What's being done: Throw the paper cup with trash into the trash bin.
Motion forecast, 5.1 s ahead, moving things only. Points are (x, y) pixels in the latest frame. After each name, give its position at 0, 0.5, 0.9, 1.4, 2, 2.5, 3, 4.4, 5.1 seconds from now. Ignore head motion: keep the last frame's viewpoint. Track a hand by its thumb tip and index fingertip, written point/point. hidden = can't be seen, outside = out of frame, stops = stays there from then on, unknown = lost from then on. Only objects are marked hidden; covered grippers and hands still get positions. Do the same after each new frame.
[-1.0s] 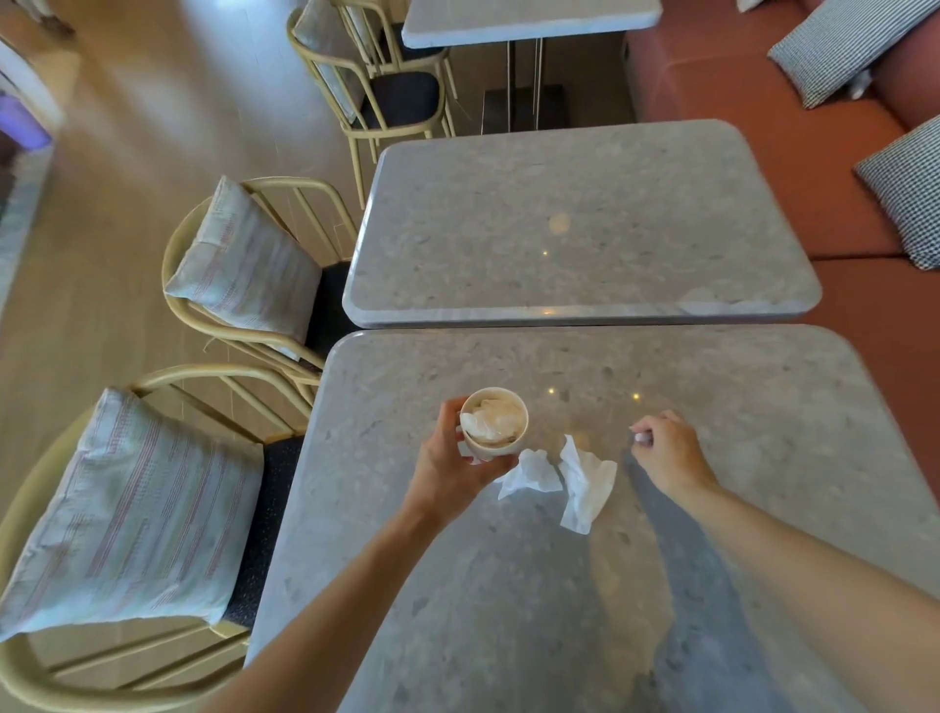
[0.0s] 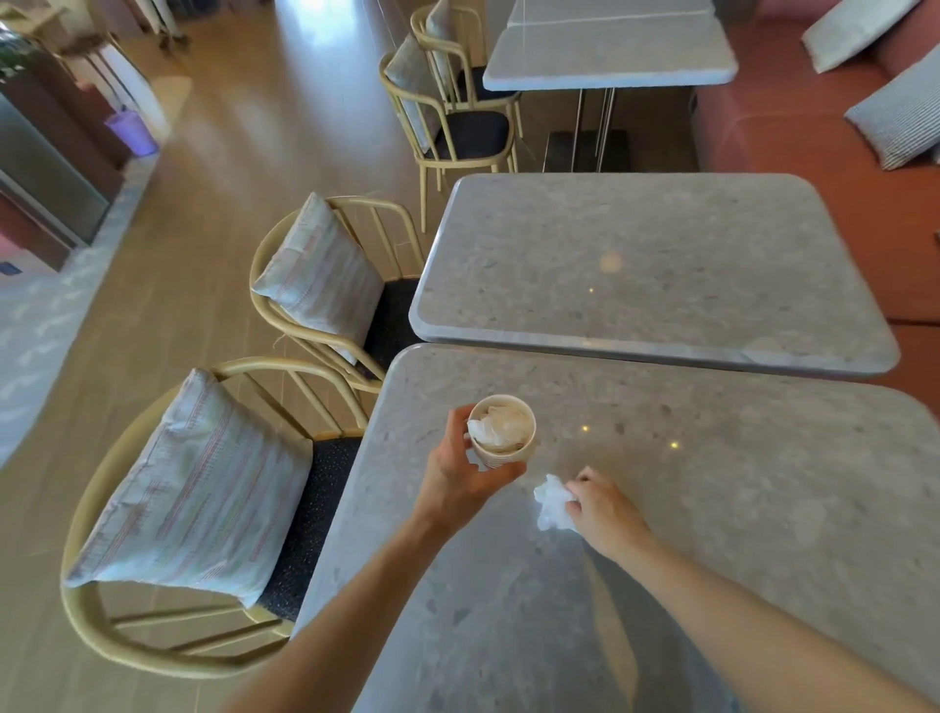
striped paper cup: (501, 429) (488, 418) (487, 430) (477, 420) (500, 548) outside outside outside outside
small crumpled white tissue: (554, 503) (551, 414) (480, 411) hidden hidden hidden hidden hidden hidden
left hand: (527, 463)/(487, 411) (511, 453)/(476, 397) (528, 456)/(487, 393) (520, 456)/(480, 382) (551, 602)/(517, 492) outside outside outside outside
right hand: (571, 498)/(573, 499) (562, 425)/(557, 420) (490, 411)/(495, 389) (511, 405)/(514, 426) (545, 534)/(530, 558) outside outside outside outside

